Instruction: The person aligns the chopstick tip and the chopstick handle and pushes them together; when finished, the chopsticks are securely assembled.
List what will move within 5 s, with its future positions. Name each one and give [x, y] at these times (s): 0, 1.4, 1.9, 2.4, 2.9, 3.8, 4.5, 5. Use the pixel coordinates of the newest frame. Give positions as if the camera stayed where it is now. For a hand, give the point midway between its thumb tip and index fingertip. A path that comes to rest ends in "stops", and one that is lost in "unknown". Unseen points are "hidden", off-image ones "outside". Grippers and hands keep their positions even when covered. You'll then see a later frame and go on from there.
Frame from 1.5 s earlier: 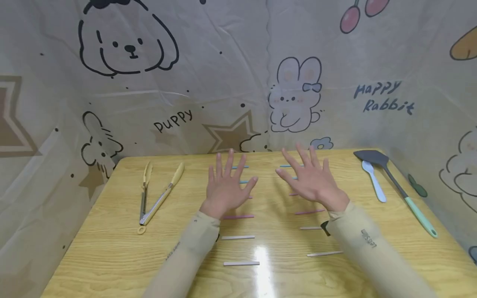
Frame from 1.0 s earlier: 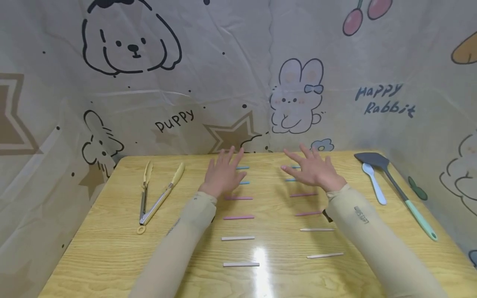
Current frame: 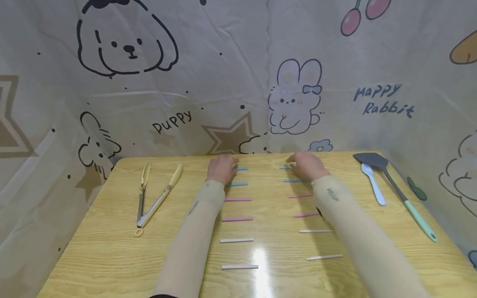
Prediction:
blue chopstick handle: [240, 169] [240, 171] [241, 158] [250, 152] [252, 150] stops
blue chopstick tip: [288, 168] [285, 169] [286, 155] [274, 150] [268, 149] [268, 149] [267, 148] [264, 147]
left hand: [238, 166] [233, 169] [235, 158] [246, 152] [250, 150] stops
right hand: [287, 165] [287, 168] [287, 157] [277, 150] [272, 150] [270, 149] [269, 148] [267, 147]

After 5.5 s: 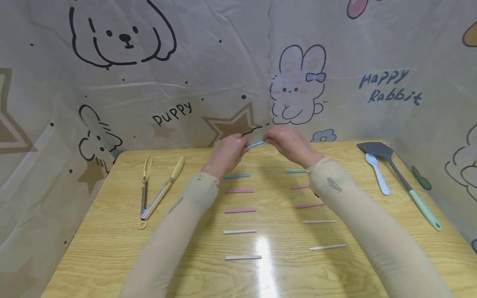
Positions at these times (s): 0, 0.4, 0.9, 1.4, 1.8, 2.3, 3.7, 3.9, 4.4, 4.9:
blue chopstick handle: [250, 147] [235, 147] [213, 164] [203, 179] [201, 180] [201, 181] hidden hidden [202, 173] [202, 173]
blue chopstick tip: [262, 143] [249, 135] [218, 150] [208, 160] [205, 160] [204, 161] hidden hidden [204, 159] [204, 159]
left hand: [247, 149] [232, 153] [210, 168] [203, 175] [202, 175] [201, 175] [228, 159] [235, 163] [242, 172] [242, 175]
right hand: [264, 142] [261, 140] [266, 144] [274, 149] [274, 152] [275, 152] [280, 153] [284, 157] [289, 169] [289, 172]

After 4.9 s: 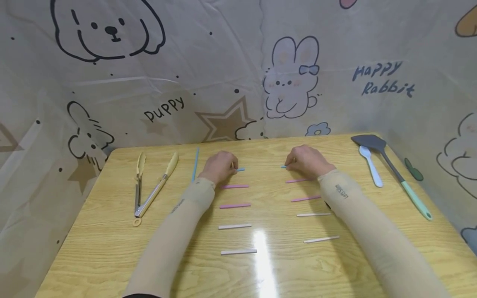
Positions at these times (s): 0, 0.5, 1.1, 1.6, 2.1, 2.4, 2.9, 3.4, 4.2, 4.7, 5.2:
blue chopstick handle: [238, 170] [238, 170] [234, 165] [243, 155] [247, 150] stops
blue chopstick tip: [285, 166] [285, 167] [283, 163] [274, 152] [268, 147] [265, 147] [262, 147] [262, 147] [260, 146] stops
left hand: [237, 170] [234, 169] [230, 162] [239, 155] [243, 150] [245, 148] stops
right hand: [284, 167] [284, 166] [284, 161] [275, 152] [269, 147] [266, 147] [264, 147] [264, 147] [262, 146] stops

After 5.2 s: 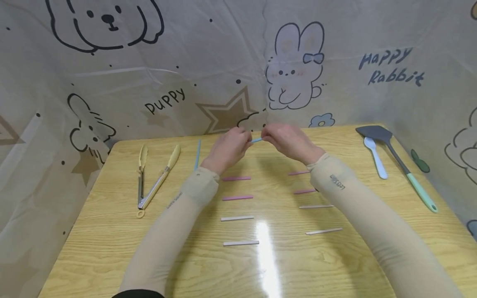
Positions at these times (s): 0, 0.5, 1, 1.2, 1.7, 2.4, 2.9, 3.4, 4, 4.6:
blue chopstick handle: [253, 142] [232, 144] [217, 151] [214, 154] [210, 155] [207, 155] hidden hidden [205, 168] [205, 168]
blue chopstick tip: [260, 140] [245, 134] [222, 140] [218, 141] [212, 144] [208, 145] stops
left hand: [250, 143] [227, 149] [213, 156] [212, 159] [209, 161] [206, 161] [206, 159] [233, 157] [244, 176] [241, 177]
right hand: [262, 139] [264, 137] [267, 141] [267, 143] [266, 144] [269, 146] [272, 146] [278, 153] [290, 170] [292, 172]

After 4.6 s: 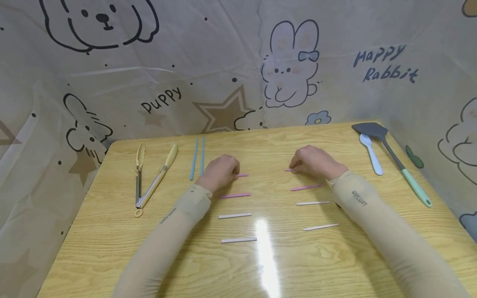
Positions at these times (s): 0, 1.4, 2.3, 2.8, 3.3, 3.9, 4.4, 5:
pink chopstick handle: [241, 175] [247, 164] [251, 157] stops
pink chopstick tip: [291, 170] [281, 156] [267, 154] [265, 155] [265, 155] stops
left hand: [238, 176] [241, 165] [249, 157] stops
right hand: [289, 170] [281, 156] [270, 155] [269, 155] [268, 155] stops

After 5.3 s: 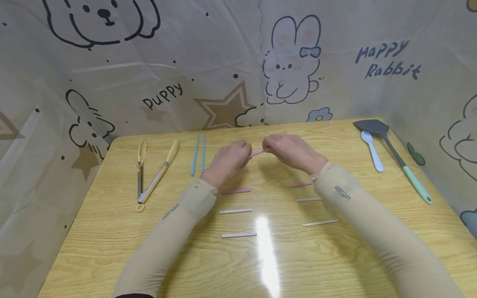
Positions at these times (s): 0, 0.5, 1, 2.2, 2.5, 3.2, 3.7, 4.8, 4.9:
pink chopstick handle: [253, 155] [241, 151] [225, 153] [221, 153] [220, 154] [219, 160] stops
pink chopstick tip: [261, 152] [250, 138] [226, 141] [221, 142] stops
pink chopstick handle: [236, 191] [236, 191] [236, 191] [236, 191] [236, 191] [236, 191] [236, 191] [248, 191] [248, 191]
left hand: [248, 156] [236, 156] [223, 159] [220, 156] [220, 156] [242, 171] [241, 192] stops
right hand: [264, 150] [265, 146] [271, 153] [275, 158] [277, 159] [285, 173] [297, 182] stops

